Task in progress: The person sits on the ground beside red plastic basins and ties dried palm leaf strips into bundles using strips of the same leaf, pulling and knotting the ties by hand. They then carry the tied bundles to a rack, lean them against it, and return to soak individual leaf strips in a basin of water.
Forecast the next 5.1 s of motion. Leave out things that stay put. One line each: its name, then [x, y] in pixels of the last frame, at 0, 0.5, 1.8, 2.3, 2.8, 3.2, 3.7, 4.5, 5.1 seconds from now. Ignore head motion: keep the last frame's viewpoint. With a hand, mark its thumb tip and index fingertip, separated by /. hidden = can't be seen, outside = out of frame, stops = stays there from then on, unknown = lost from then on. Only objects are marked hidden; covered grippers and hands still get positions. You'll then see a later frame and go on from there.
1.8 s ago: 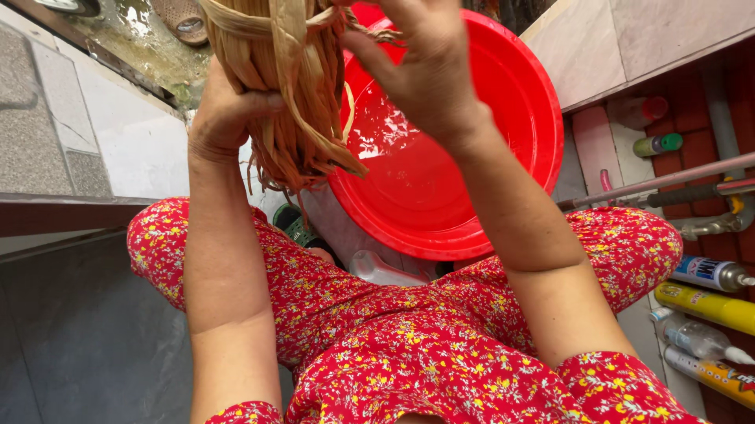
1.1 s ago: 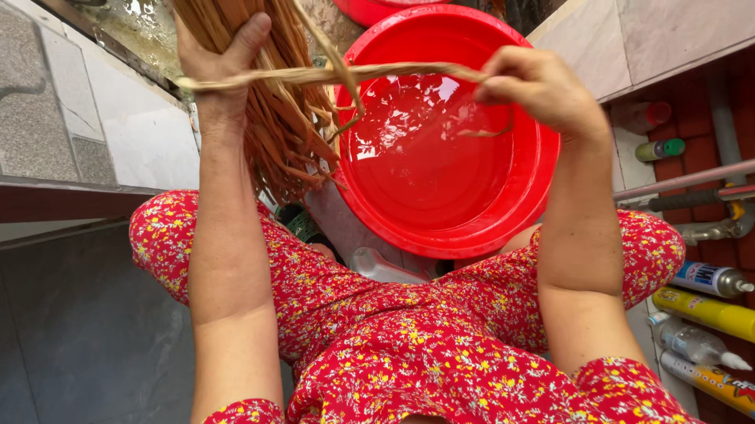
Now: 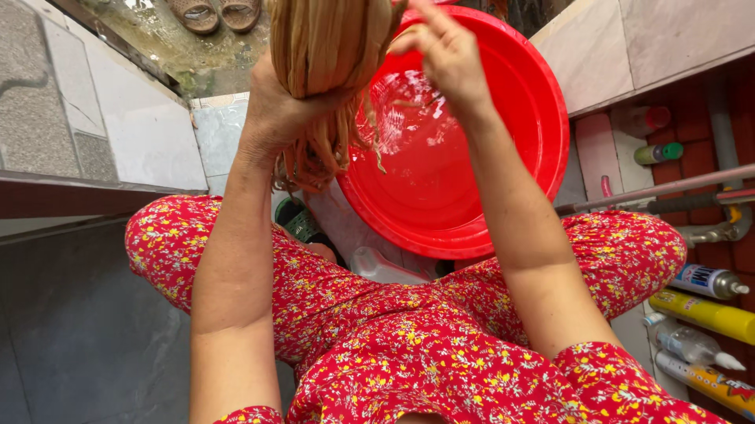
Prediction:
large bundle of dried leaf strips: [324, 65] [345, 64] [395, 103] [380, 139] [371, 149] [371, 149] [378, 154] [369, 157] [371, 153]
dried leaf tie strip: [389, 35] [404, 54] [401, 159] [408, 89] [429, 105] [451, 93] [431, 101] [435, 108] [437, 146]
left hand: [352, 92]/[323, 44] [361, 112]/[341, 45] [411, 128]/[405, 58] [421, 133]/[422, 106] [416, 115]/[423, 115] [426, 151]/[421, 113] [431, 163]/[423, 133] [428, 155]/[427, 149] [431, 152]/[428, 146]
right hand: [413, 34]/[404, 6] [380, 49]/[378, 45] [406, 155]/[395, 140] [418, 130]/[421, 122] [420, 131]/[422, 127] [432, 109]/[428, 113] [420, 114]/[414, 122] [427, 158]/[424, 138] [445, 137]/[454, 135]

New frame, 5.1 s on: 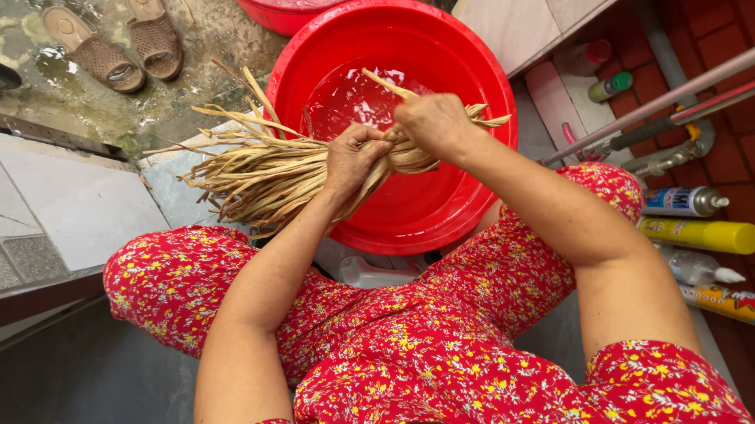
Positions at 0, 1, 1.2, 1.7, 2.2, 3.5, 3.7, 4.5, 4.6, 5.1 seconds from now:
dried leaf tie strip: [393, 139] [388, 152] [386, 150] [384, 142] hidden [362, 145] [356, 140] [360, 118] [360, 116] [347, 118]
left hand: [389, 146]/[385, 141] [385, 153]/[385, 144] [386, 163]/[381, 142] [388, 163]/[383, 126] [392, 177]/[369, 114] [374, 168]/[348, 121] [364, 161]/[347, 132] [367, 137]/[343, 111] [367, 133]/[343, 109] [354, 136]/[331, 100]
right hand: [398, 129]/[405, 125] [390, 151]/[403, 159] [384, 139]/[401, 154] [389, 115]/[397, 107] [379, 167]/[390, 164] [378, 142]/[384, 137] [374, 143]/[380, 137] [376, 123]/[380, 119] [375, 123]/[378, 119] [373, 136]/[366, 129]

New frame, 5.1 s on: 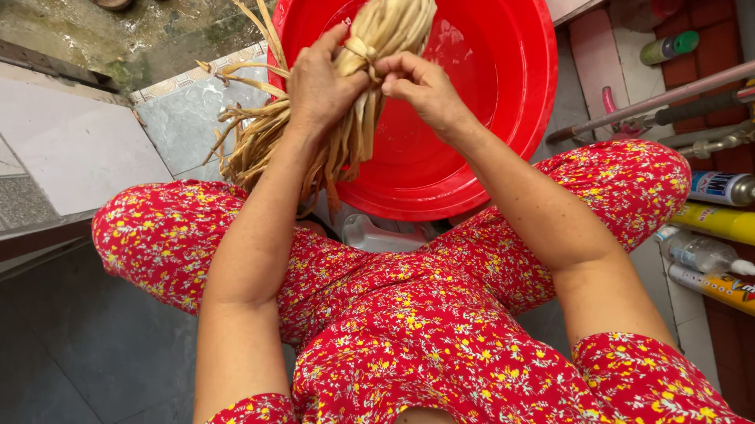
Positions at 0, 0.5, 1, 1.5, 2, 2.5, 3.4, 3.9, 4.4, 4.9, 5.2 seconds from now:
large bundle of dried leaf strips: [342, 92] [379, 111] [391, 187] [374, 137] outside outside outside outside hidden hidden hidden
dried leaf tie strip: [361, 52] [384, 121] [403, 190] [356, 142] outside outside outside outside hidden hidden hidden
left hand: [367, 74]/[343, 27] [402, 165]/[362, 67] [407, 216]/[394, 151] [372, 162]/[358, 102] [296, 248]/[252, 212] [152, 293]/[113, 266] outside outside unknown
right hand: [389, 75]/[382, 66] [450, 113]/[425, 73] [456, 203]/[437, 161] [400, 164]/[391, 114] [541, 26]/outside outside outside outside unknown

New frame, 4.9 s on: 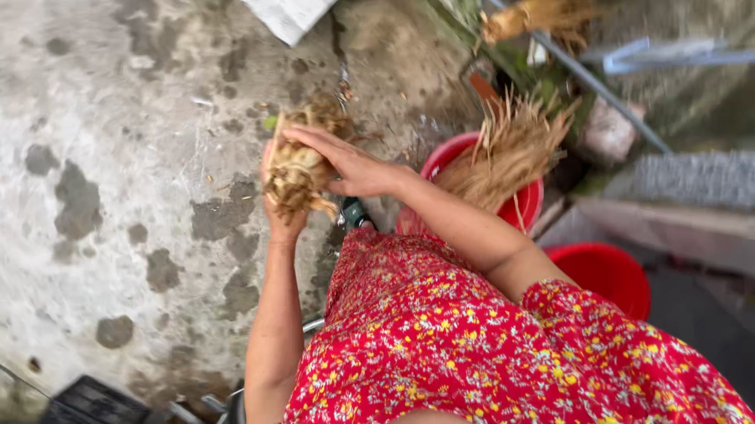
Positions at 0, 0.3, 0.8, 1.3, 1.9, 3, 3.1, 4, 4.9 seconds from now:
large bundle of dried leaf strips: [301, 165] [296, 144] [311, 131] [320, 120] [278, 68] [110, 33] [105, 8] outside outside
small bundle of dried leaf strips: [537, 19] [537, 19] [537, 19] outside [510, 3] outside outside outside outside
left hand: [312, 176]/[268, 141] [310, 166]/[266, 130] [320, 158]/[281, 119] [326, 151]/[290, 114] [290, 93]/[251, 49] [118, 39]/outside [112, 13]/outside outside outside
right hand: [323, 192]/[289, 132] [378, 131]/[383, 95] [488, 38]/[501, 57] outside/[477, 19] [496, 46]/[482, 55] outside outside outside outside

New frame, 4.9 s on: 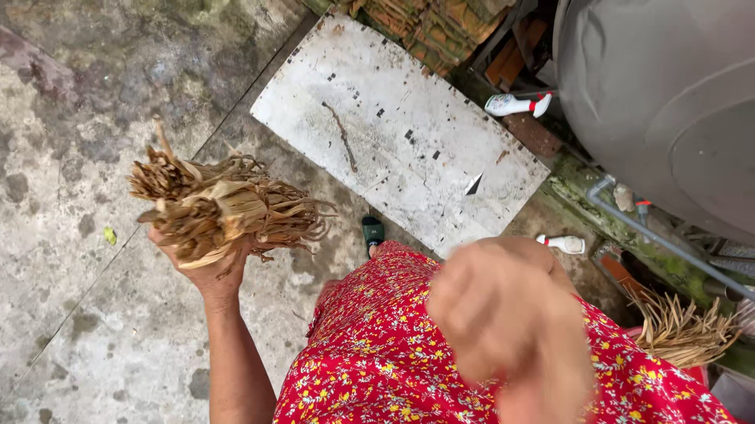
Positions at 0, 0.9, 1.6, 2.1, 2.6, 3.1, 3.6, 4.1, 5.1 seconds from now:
large bundle of dried leaf strips: [230, 218] [209, 86] outside outside outside outside outside outside outside
small bundle of dried leaf strips: [171, 177] outside outside hidden hidden hidden hidden hidden hidden
left hand: [248, 236]/[166, 210] [142, 104]/outside outside unknown
right hand: [481, 376]/[507, 349] [218, 128]/[218, 51] [232, 1]/outside outside outside outside outside outside [296, 178]/[310, 176]

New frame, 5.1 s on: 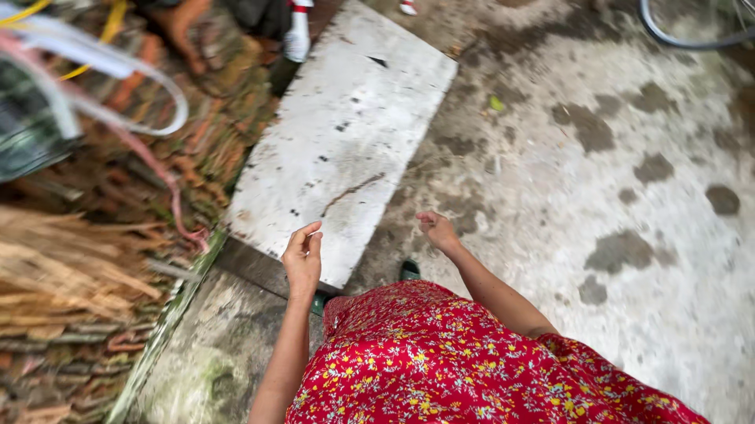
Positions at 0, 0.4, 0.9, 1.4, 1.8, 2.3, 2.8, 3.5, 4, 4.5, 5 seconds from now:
left hand: [318, 234]/[318, 224] [434, 203]/[439, 194] [449, 171]/[455, 164] [485, 88]/[490, 84] [556, 56]/[560, 52] [567, 5]/[570, 0] outside outside outside outside outside
right hand: [415, 216]/[409, 206] [518, 227]/[518, 216] [540, 196]/[538, 189] [578, 147]/[575, 141] [631, 137]/[627, 133] [670, 42]/[666, 38] outside outside outside outside outside

